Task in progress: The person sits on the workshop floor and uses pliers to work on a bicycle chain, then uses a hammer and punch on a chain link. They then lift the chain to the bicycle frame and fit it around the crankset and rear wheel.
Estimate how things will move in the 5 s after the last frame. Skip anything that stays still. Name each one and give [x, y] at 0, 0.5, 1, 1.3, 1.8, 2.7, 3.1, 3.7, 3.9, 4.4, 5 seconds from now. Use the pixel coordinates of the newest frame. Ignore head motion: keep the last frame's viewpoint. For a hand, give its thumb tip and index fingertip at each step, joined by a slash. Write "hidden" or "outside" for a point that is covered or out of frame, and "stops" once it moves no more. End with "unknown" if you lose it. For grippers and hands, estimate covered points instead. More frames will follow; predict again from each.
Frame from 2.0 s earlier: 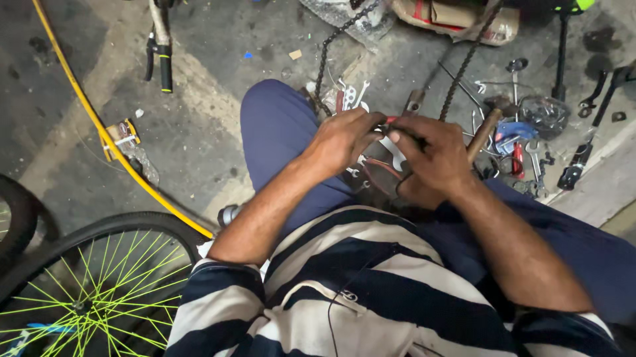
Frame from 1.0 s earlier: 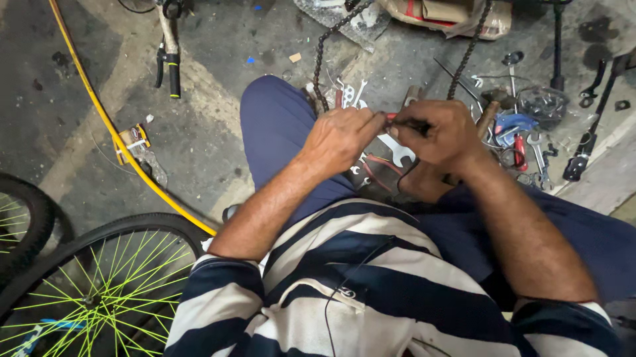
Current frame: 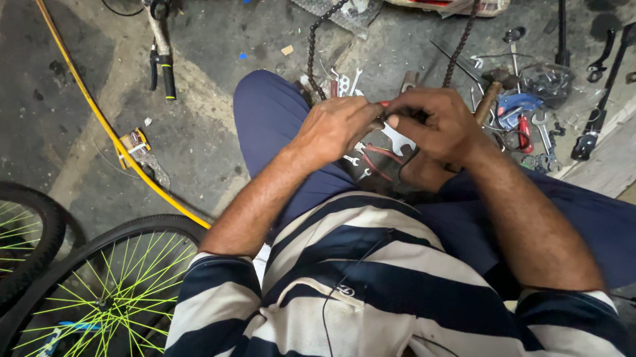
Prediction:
bicycle chain: [385, 115] [385, 114] [385, 116] [386, 115] [382, 115] [404, 105] [403, 102] [408, 98] stops
left hand: [374, 132]/[379, 112] [373, 131]/[378, 110] [375, 131]/[379, 112] [370, 132]/[381, 114] [371, 130]/[372, 115] [397, 97]/[391, 93] [397, 97]/[394, 99] [405, 97]/[402, 92] stops
right hand: [394, 124]/[390, 111] [397, 121]/[395, 110] [394, 126]/[391, 116] [394, 128]/[393, 115] [388, 123]/[389, 112] [416, 96]/[423, 86] [410, 99]/[411, 87] [410, 99]/[410, 87] [417, 100]/[416, 86] [411, 94]/[412, 86] [409, 90]/[412, 83]

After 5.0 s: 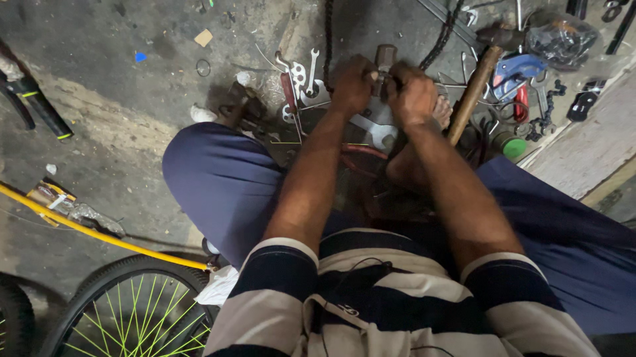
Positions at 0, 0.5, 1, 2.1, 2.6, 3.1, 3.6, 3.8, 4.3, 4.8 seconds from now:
wooden-handled hammer: [477, 84] [477, 84] [477, 84] [462, 102] [435, 98] [437, 100] [470, 96] stops
right hand: [386, 76]/[389, 64] [386, 76]/[393, 68] [385, 76]/[389, 62] [435, 92]/[457, 78] [411, 89]/[432, 74] [406, 88]/[430, 78] [440, 79]/[464, 68] [421, 74]/[434, 63] [384, 68]/[384, 63] [378, 71]/[382, 53]

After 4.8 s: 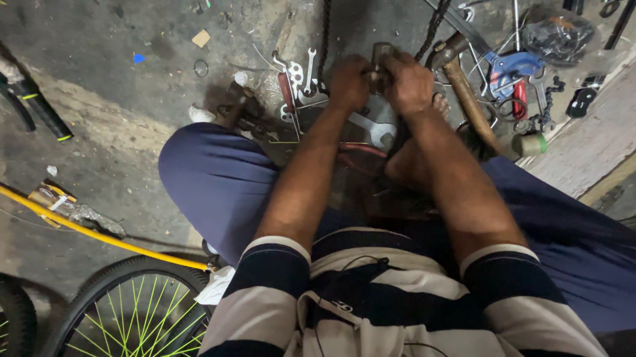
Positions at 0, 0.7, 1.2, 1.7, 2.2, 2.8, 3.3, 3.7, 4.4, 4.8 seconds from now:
bicycle chain: [379, 75] [382, 74] [384, 74] [383, 73] [381, 71] [386, 77] [405, 74] [423, 109] [420, 165] [421, 177]
wooden-handled hammer: [464, 94] [467, 96] [463, 96] [437, 87] [436, 98] [480, 97] stops
left hand: [379, 71]/[375, 66] [380, 66]/[375, 63] [378, 65]/[376, 62] [380, 65]/[378, 61] [379, 65]/[377, 62] [379, 69]/[378, 66] [397, 76]/[400, 61] [405, 119]/[416, 99] [404, 177]/[400, 158] [408, 188]/[409, 165]
right hand: [375, 69]/[378, 51] [421, 62]/[431, 45] [440, 80]/[459, 74] [411, 81]/[428, 66] [412, 90]/[428, 80] [419, 82]/[425, 62] [412, 87]/[415, 76] [455, 107]/[451, 96] [438, 182]/[436, 164] [435, 192]/[431, 178]

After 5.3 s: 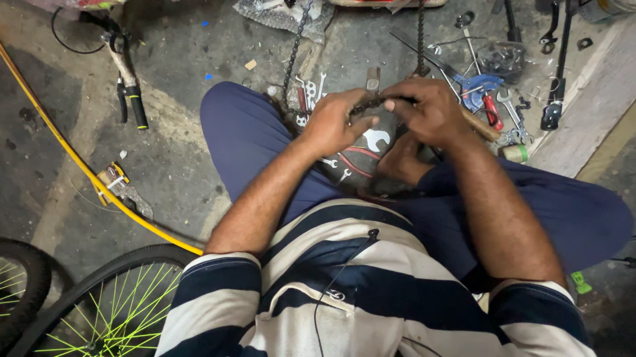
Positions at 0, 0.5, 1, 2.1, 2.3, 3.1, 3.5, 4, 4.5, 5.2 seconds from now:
wooden-handled hammer: [464, 114] [464, 114] [464, 114] [464, 114] [464, 114] [464, 114] [464, 114] [464, 116] [426, 108] [426, 112]
left hand: [373, 118]/[375, 100] [374, 111]/[375, 96] [368, 113]/[373, 98] [373, 95]/[374, 97] [376, 98]/[380, 96] [371, 89]/[368, 87] [372, 88]/[370, 88] [373, 85]/[370, 86] [373, 84]/[369, 83] [368, 88]/[371, 82]
right hand: [388, 106]/[385, 95] [393, 104]/[390, 94] [391, 111]/[388, 100] [384, 100]/[384, 89] [381, 101]/[380, 95] [373, 87]/[374, 80] [399, 91]/[402, 68] [433, 102]/[442, 89] [394, 94]/[410, 87] [396, 98]/[412, 92]

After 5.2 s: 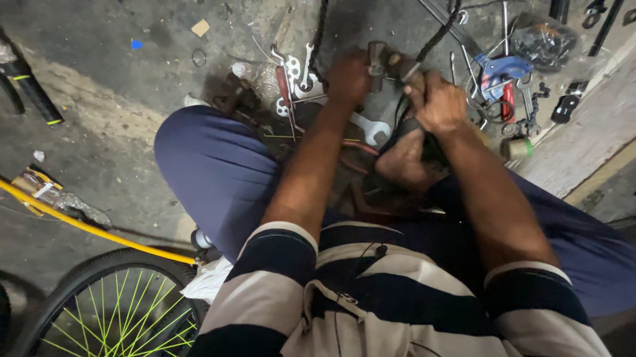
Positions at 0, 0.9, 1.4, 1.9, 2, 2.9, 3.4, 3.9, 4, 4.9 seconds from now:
wooden-handled hammer: [433, 97] [432, 102] [436, 89] [436, 90] [434, 101] [437, 102] [440, 91] [438, 79] [436, 87] [440, 116]
right hand: [403, 86]/[423, 77] [398, 85]/[417, 73] [404, 80]/[424, 70] [407, 81]/[429, 69] [400, 81]/[422, 66] [404, 89]/[421, 75] [405, 79]/[430, 73] [408, 64]/[421, 62] [400, 74]/[415, 68] [391, 120]/[401, 100]

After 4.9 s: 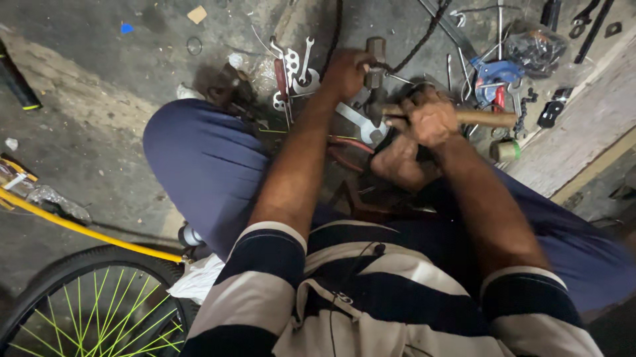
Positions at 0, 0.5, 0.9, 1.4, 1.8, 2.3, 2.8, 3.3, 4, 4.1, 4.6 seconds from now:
wooden-handled hammer: [437, 116] [441, 98] [438, 96] [433, 111] [430, 99] [444, 95] [441, 94] [435, 93] [446, 93] [436, 100] [426, 103]
left hand: [377, 61]/[382, 52] [379, 58]/[376, 52] [381, 47]/[373, 45] [386, 44]/[376, 45] [385, 45]/[372, 40] [387, 49]/[376, 46] [380, 57]/[376, 51] [378, 57]/[377, 51] [386, 49]/[377, 46] stops
right hand: [388, 119]/[399, 99] [376, 68]/[385, 57] [380, 89]/[392, 72] [413, 109]/[428, 96] [407, 93]/[428, 82] [418, 91]/[436, 84] [417, 90]/[430, 79] [419, 81]/[430, 73] [422, 92]/[440, 80] [412, 97]/[431, 84] [406, 96]/[424, 85]

